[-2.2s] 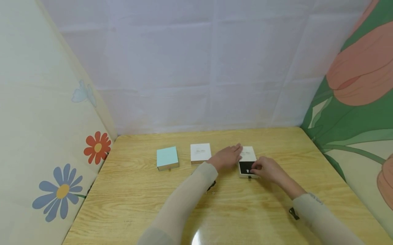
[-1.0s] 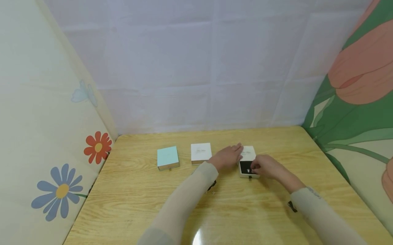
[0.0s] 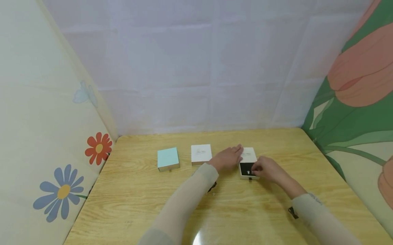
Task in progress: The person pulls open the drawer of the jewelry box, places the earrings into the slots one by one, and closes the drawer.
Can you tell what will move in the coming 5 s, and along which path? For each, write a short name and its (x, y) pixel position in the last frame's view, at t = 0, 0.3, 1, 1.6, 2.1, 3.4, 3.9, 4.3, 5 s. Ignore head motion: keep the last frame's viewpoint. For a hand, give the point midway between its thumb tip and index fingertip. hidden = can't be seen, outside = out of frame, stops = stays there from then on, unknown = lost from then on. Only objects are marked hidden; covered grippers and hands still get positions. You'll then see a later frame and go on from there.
right hand: (257, 175) (256, 173) (258, 165) (256, 180) (254, 182) (252, 179) (252, 176) (251, 174) (250, 171)

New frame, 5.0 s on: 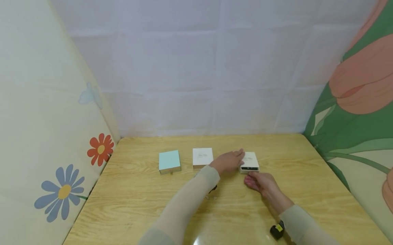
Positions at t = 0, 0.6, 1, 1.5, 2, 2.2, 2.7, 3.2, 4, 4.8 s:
right hand: (251, 176) (251, 173) (251, 173) (250, 172) (251, 172) (251, 173) (250, 173) (244, 174) (230, 171) (218, 171)

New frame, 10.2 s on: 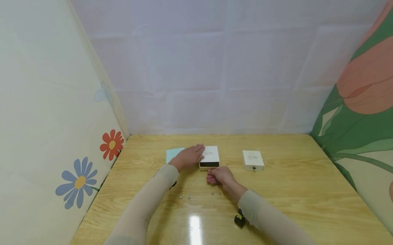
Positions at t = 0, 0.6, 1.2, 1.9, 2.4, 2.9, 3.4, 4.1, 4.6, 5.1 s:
right hand: (211, 175) (211, 176) (211, 178) (212, 180) (212, 181) stops

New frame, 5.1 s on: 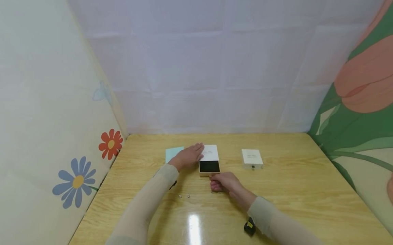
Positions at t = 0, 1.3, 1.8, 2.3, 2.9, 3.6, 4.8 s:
tiny stud earring: (220, 192) (220, 192) (220, 192) (220, 192) (219, 192) (219, 192) (216, 173)
right hand: (214, 181) (221, 193) (221, 195) (221, 195) (222, 195) (222, 193) (220, 176)

